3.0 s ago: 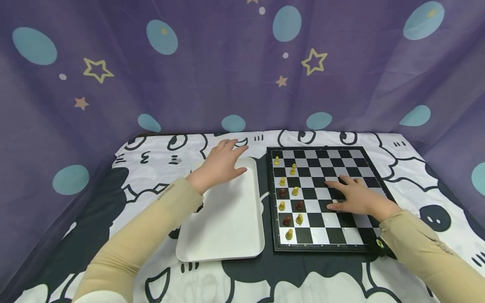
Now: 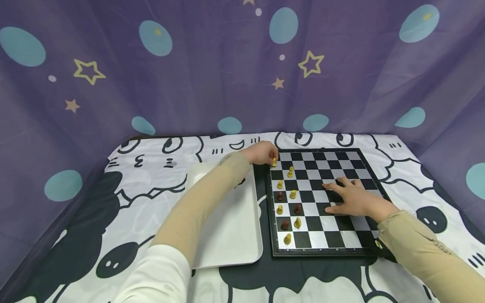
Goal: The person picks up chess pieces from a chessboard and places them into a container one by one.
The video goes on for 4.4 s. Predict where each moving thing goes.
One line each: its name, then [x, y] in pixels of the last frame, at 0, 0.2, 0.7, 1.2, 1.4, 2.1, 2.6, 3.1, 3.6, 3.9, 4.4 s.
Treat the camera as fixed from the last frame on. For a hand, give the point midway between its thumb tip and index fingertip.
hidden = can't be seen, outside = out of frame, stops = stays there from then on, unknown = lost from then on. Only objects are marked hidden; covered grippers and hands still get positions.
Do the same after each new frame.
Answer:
yellow chess pawn: [274, 162] [275, 162] [272, 160] [268, 160] [266, 160] [247, 165] [238, 174] [239, 180] stops
left hand: [270, 163] [270, 162] [267, 159] [264, 159] [261, 159] [242, 166] [233, 174] [233, 180] [233, 182] [233, 182] [231, 179]

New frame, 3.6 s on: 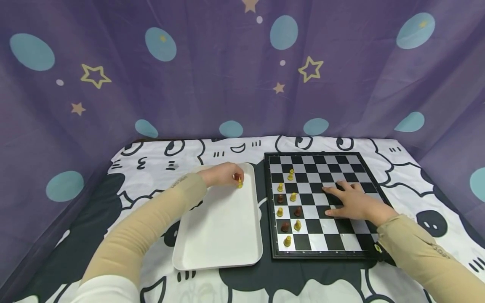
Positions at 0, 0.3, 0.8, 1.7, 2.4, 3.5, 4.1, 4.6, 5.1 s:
left hand: [234, 184] [234, 184] [232, 181] [236, 173] [253, 175] [278, 183] [280, 184] [278, 187] [277, 188]

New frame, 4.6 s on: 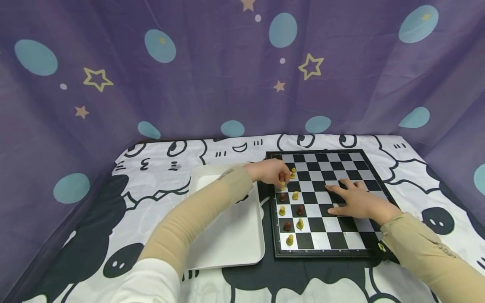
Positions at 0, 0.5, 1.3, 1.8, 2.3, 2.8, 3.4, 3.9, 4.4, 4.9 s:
yellow chess pawn: [283, 186] [283, 185] [283, 185] [283, 180] [282, 180] [279, 180] [270, 182] [263, 182] [252, 181] [245, 185]
left hand: [279, 186] [278, 187] [279, 187] [278, 185] [279, 185] [276, 185] [268, 186] [260, 187] [250, 186] [242, 190]

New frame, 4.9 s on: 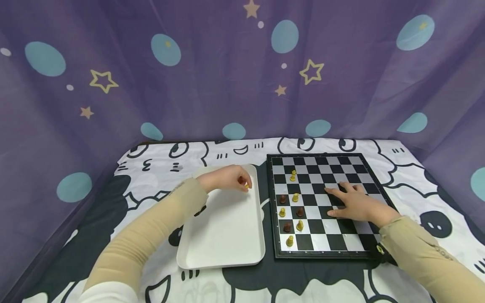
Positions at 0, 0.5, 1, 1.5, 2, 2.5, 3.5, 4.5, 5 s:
left hand: [243, 191] [240, 193] [240, 195] [240, 191] [239, 186] [245, 184] [266, 188] [280, 196] [279, 198]

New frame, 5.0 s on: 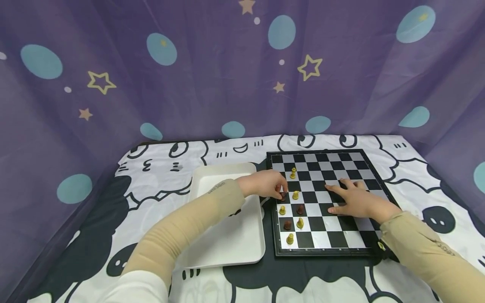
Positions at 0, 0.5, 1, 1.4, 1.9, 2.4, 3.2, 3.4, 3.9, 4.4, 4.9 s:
dark brown chess pawn: [283, 197] [283, 197] [283, 196] [283, 196] [283, 196] [281, 194] [275, 192] [273, 193] [268, 194] [261, 193] [253, 197]
left hand: [279, 196] [278, 197] [278, 197] [279, 197] [278, 198] [278, 192] [270, 191] [268, 191] [262, 192] [256, 193] [248, 196]

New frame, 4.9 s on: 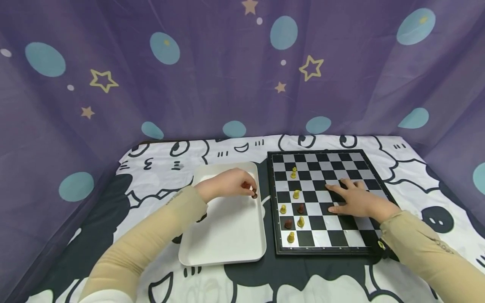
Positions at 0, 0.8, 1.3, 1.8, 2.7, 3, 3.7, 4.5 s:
dark brown chess pawn: [254, 195] [248, 204] stops
left hand: [249, 194] [243, 203] [242, 203] [241, 203] [238, 200] [243, 198] [255, 190] [275, 194]

